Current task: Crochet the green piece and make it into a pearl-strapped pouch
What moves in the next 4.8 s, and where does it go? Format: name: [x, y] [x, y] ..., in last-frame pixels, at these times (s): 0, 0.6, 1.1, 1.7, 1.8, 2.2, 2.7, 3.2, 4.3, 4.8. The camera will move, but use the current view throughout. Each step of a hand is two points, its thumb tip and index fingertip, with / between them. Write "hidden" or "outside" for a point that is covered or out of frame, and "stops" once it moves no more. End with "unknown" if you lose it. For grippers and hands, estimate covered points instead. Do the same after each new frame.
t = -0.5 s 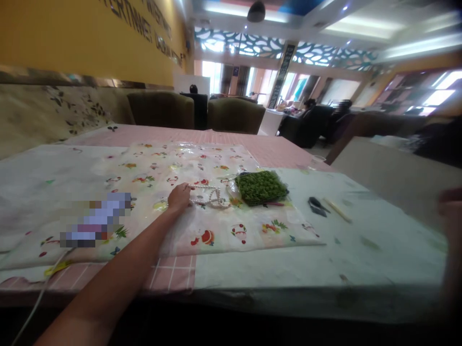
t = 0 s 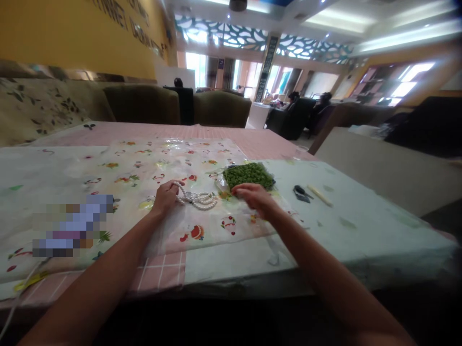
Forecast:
white pearl strap: [196, 199] [192, 198] [191, 198] [166, 209] stops
clear plastic wrapper: hidden [222, 202] [261, 208] [251, 214] [251, 207] [200, 249] [137, 240] [138, 241] hidden [35, 171]
left hand: [177, 186]/[184, 185] [172, 184]/[178, 182] [175, 187]/[178, 181] [228, 227]/[225, 239] [209, 200]/[206, 212] [174, 189]/[170, 211] [122, 221]/[135, 232] [107, 246]/[106, 256] unknown
right hand: [236, 189]/[233, 192] [223, 201]/[223, 202] [248, 183]/[250, 188] [282, 179]/[274, 192] [302, 180]/[296, 192] [204, 276]/[198, 261] [168, 241]/[164, 222] [184, 231]/[165, 230] [195, 209]/[190, 201] [194, 211]/[190, 201]

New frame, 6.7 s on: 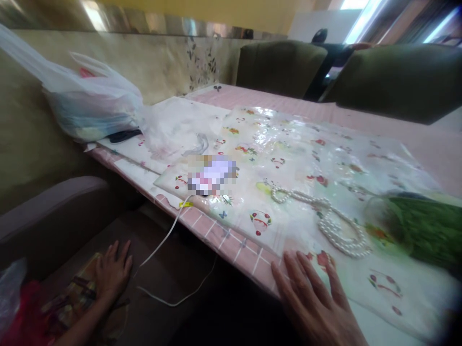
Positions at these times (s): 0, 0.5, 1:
left hand: [128, 258]/[129, 241] [102, 285]/[103, 265] [81, 296]/[83, 280]
right hand: [298, 297]/[271, 270] [289, 293]/[274, 266] [272, 303]/[267, 273]

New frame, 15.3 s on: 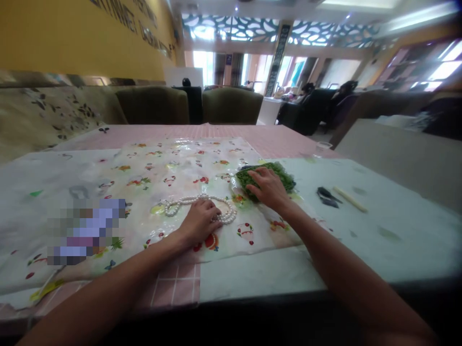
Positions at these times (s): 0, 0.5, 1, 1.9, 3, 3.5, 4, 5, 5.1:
white pearl strap: [202, 202] [204, 198] [206, 203] [192, 207] [189, 202] [189, 202] [188, 206] stops
green crocheted pouch: [267, 179] [267, 184] [267, 174] [254, 206] [236, 219] [247, 233] [251, 232] [249, 239] [249, 235]
left hand: [221, 223]/[221, 217] [217, 206]/[218, 211] [198, 188]/[202, 195] [213, 202]/[213, 202] [214, 216]/[218, 219] [214, 220]/[220, 224] [223, 239]/[218, 238] stops
right hand: [249, 185]/[248, 173] [251, 178]/[252, 175] [266, 170]/[260, 171] [234, 215]/[229, 215] [230, 209]/[229, 215] [251, 224]/[251, 233] [240, 223]/[250, 217] [267, 248]/[274, 251] [260, 237]/[271, 243]

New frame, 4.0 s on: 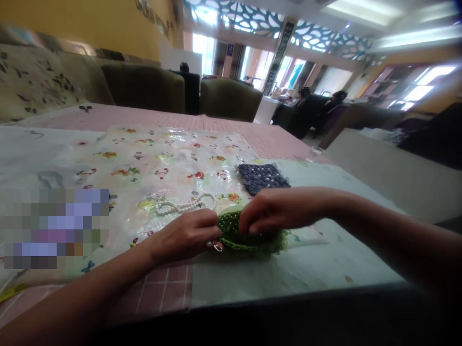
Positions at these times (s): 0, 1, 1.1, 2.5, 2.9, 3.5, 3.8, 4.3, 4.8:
white pearl strap: [185, 205] [185, 208] [183, 208] [190, 206] [189, 206] [189, 206] [166, 209] [173, 217] [175, 217]
green crocheted pouch: [251, 235] [248, 243] [250, 240] [243, 228] [240, 226] [240, 226] [235, 216] [210, 206] [214, 205]
left hand: [223, 244]/[217, 241] [224, 246]/[215, 246] [223, 245]/[215, 245] [218, 240]/[212, 237] [216, 234]/[209, 233] [216, 234]/[207, 234] [213, 225]/[206, 226] [188, 184]/[181, 195] [186, 181]/[189, 185]
right hand: [240, 225]/[250, 220] [267, 253]/[277, 259] [263, 243]/[275, 252] unknown

